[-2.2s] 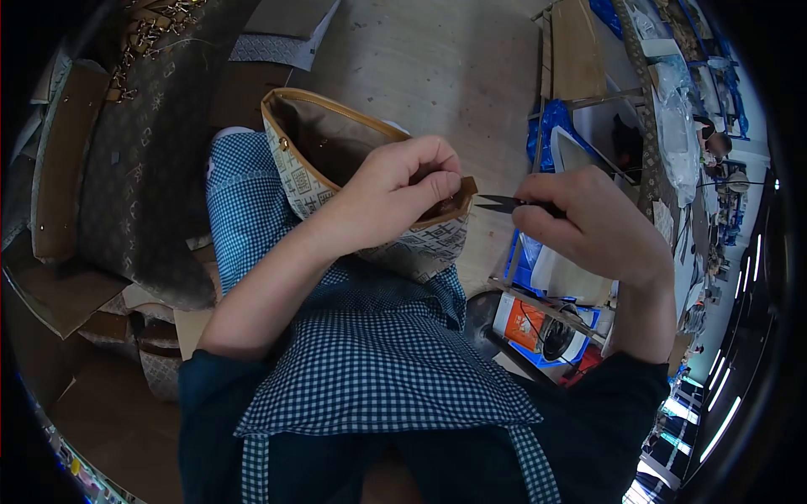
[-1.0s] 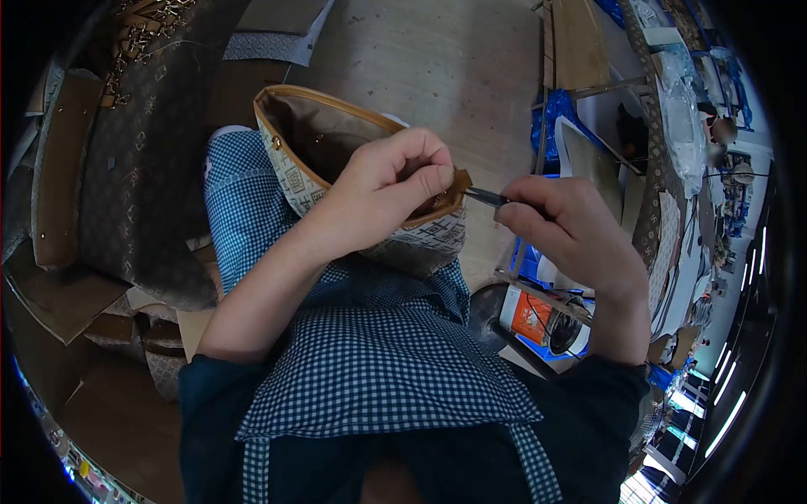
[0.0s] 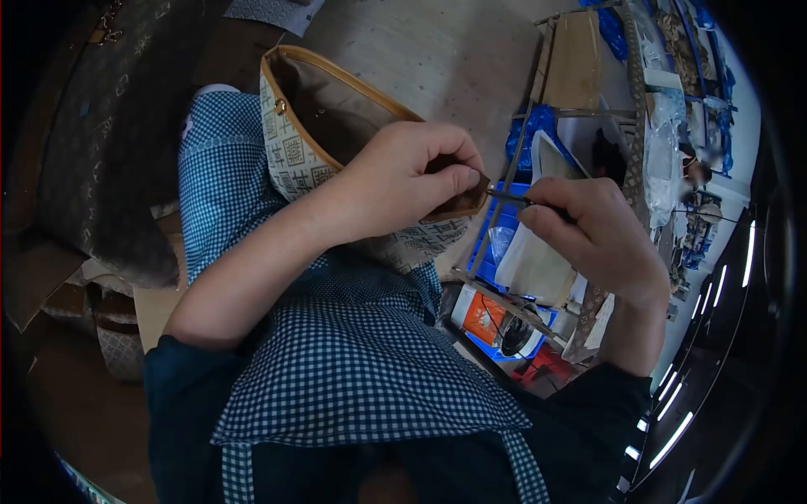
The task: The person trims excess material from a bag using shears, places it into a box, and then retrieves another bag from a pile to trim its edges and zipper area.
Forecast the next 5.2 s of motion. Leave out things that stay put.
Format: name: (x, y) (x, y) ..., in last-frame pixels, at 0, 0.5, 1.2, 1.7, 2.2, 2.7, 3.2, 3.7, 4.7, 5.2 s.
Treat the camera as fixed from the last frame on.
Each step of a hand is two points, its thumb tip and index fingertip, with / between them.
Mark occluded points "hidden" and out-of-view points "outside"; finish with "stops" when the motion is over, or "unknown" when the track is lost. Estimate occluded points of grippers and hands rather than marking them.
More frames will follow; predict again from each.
cream patterned handbag with tan trim: (356, 151) (342, 147) (343, 147) (343, 145) (340, 147) (350, 141) (390, 179) (383, 191) (383, 177) (376, 162)
small black thread shears: (522, 200) (522, 192) (516, 188) (519, 189) (517, 186) (520, 135) (462, 161) (442, 163) (485, 142) (531, 164)
left hand: (476, 180)/(474, 178) (470, 166)/(469, 167) (472, 167)/(469, 168) (470, 168)/(469, 166) (470, 163)/(469, 162) (467, 224)/(461, 186) (394, 158)/(408, 142) (392, 170)/(406, 162) (425, 193)/(426, 172) (383, 223)/(396, 186)
right hand: (535, 213)/(537, 225) (532, 200)/(548, 215) (523, 194)/(544, 214) (525, 189)/(550, 211) (523, 182)/(549, 200) (529, 147)/(515, 150) (443, 177)/(453, 145) (427, 186)/(437, 146) (482, 160)/(466, 153) (525, 173)/(502, 151)

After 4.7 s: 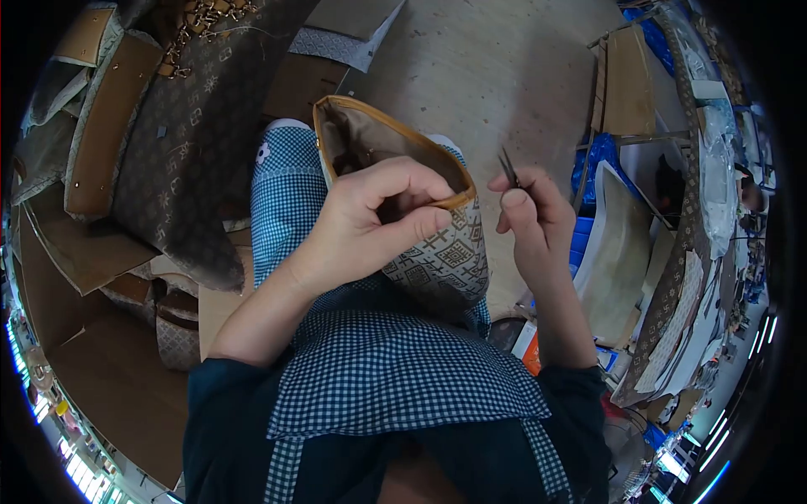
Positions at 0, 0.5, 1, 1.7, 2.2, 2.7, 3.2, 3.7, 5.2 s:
cream patterned handbag with tan trim: (410, 208) (405, 195) (324, 186) (322, 198) (320, 192) (320, 190) (334, 183) stops
small black thread shears: (511, 174) (545, 192) (505, 187) (462, 182) (455, 175) (448, 177) (479, 235) (465, 235) (470, 168)
left hand: (446, 222)/(450, 203) (414, 248)/(425, 216) (388, 266)/(427, 233) (415, 260)/(418, 240) (407, 252)/(408, 242) (415, 246)/(409, 239) (428, 232)/(424, 229) (430, 232)/(428, 228) (423, 233)/(430, 216)
right hand: (506, 192)/(496, 186) (537, 202)/(520, 182) (439, 192)/(442, 206) (443, 198)/(435, 198) (437, 190)/(429, 199) (433, 189)/(426, 195) (477, 248)/(489, 236) (479, 244)/(496, 239) (449, 190)/(453, 181)

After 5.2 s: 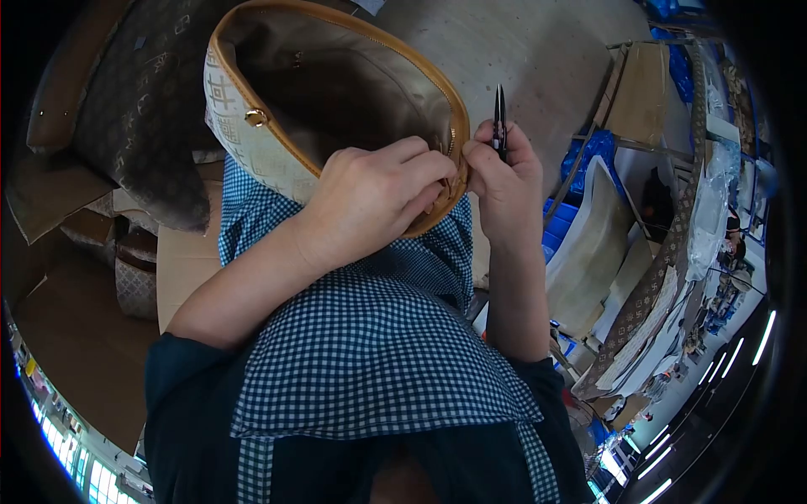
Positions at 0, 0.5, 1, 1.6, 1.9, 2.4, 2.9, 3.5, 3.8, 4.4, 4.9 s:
cream patterned handbag with tan trim: (335, 111) (337, 111) (334, 115) (335, 117) (340, 108) (339, 108) (339, 111) (336, 117) (316, 122) (328, 115) (293, 134)
small black thread shears: (499, 126) (502, 124) (496, 122) (496, 127) (514, 169) (471, 179) (528, 137) (478, 130) (479, 129) (474, 147) (542, 165)
left hand: (434, 187)/(447, 169) (429, 184)/(428, 178) (438, 182)/(446, 140) (428, 177)/(422, 176) (434, 170)/(428, 172) (432, 172)/(427, 171) (431, 169)/(427, 170) (420, 188)/(413, 181) (403, 193)/(400, 190) (302, 214)/(344, 138) (210, 207)/(203, 201)
right hand: (471, 144)/(477, 136) (473, 140)/(479, 131) (469, 140)/(473, 132) (465, 137)/(471, 131) (504, 184)/(515, 173) (479, 194)/(505, 191) (524, 150)/(537, 162) (466, 147)/(453, 147) (466, 153)/(455, 150) (455, 158)/(452, 158) (495, 169)/(476, 173)

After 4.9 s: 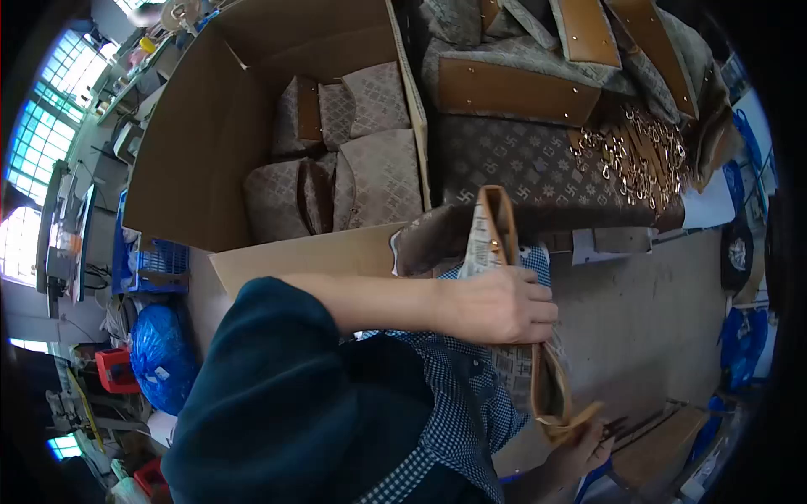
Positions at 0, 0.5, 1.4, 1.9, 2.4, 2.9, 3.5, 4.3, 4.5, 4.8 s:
cream patterned handbag with tan trim: (511, 309) (372, 176) (297, 112) (297, 112) (297, 112) (297, 112) (297, 112) hidden hidden hidden
small black thread shears: (610, 431) (627, 368) (574, 324) (572, 327) (559, 385) (550, 392) (642, 412) (566, 453) (546, 450) (529, 459)
cream patterned handbag with tan studded base: (580, 31) (580, 31) (580, 31) (580, 31) (570, 6) (571, 8) (689, 192) (573, 364) (577, 387) (571, 378)
left hand: (529, 334)/(533, 329) (263, 194)/(272, 186) (297, 35)/(286, 20) outside (619, 54)/(559, 3) (597, 28)/(554, 14) (626, 263)/(628, 233) (503, 360)/(516, 356) (550, 326)/(565, 310) (636, 358)/(626, 353)
right hand: (596, 422)/(588, 418) (603, 365)/(595, 364) (563, 323)/(554, 327) (563, 321)/(558, 328) (555, 373)/(548, 380) (551, 374)/(543, 378) (643, 404)/(630, 387) (550, 431)/(584, 427) (532, 430)/(552, 430) (528, 439)/(538, 437)

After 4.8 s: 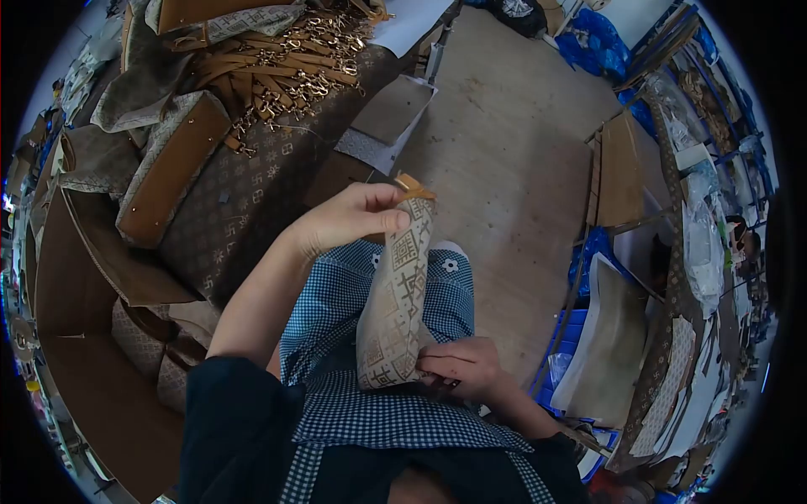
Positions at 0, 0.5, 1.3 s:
small black thread shears: (444, 382) (523, 294) (465, 272)
cream patterned handbag with tan studded base: (396, 292) (418, 294) (429, 296)
left hand: (409, 221)/(415, 219) (427, 261)/(426, 266) (438, 272)/(443, 270)
right hand: (422, 370)/(423, 363) (506, 307)/(506, 286) (463, 285)/(469, 269)

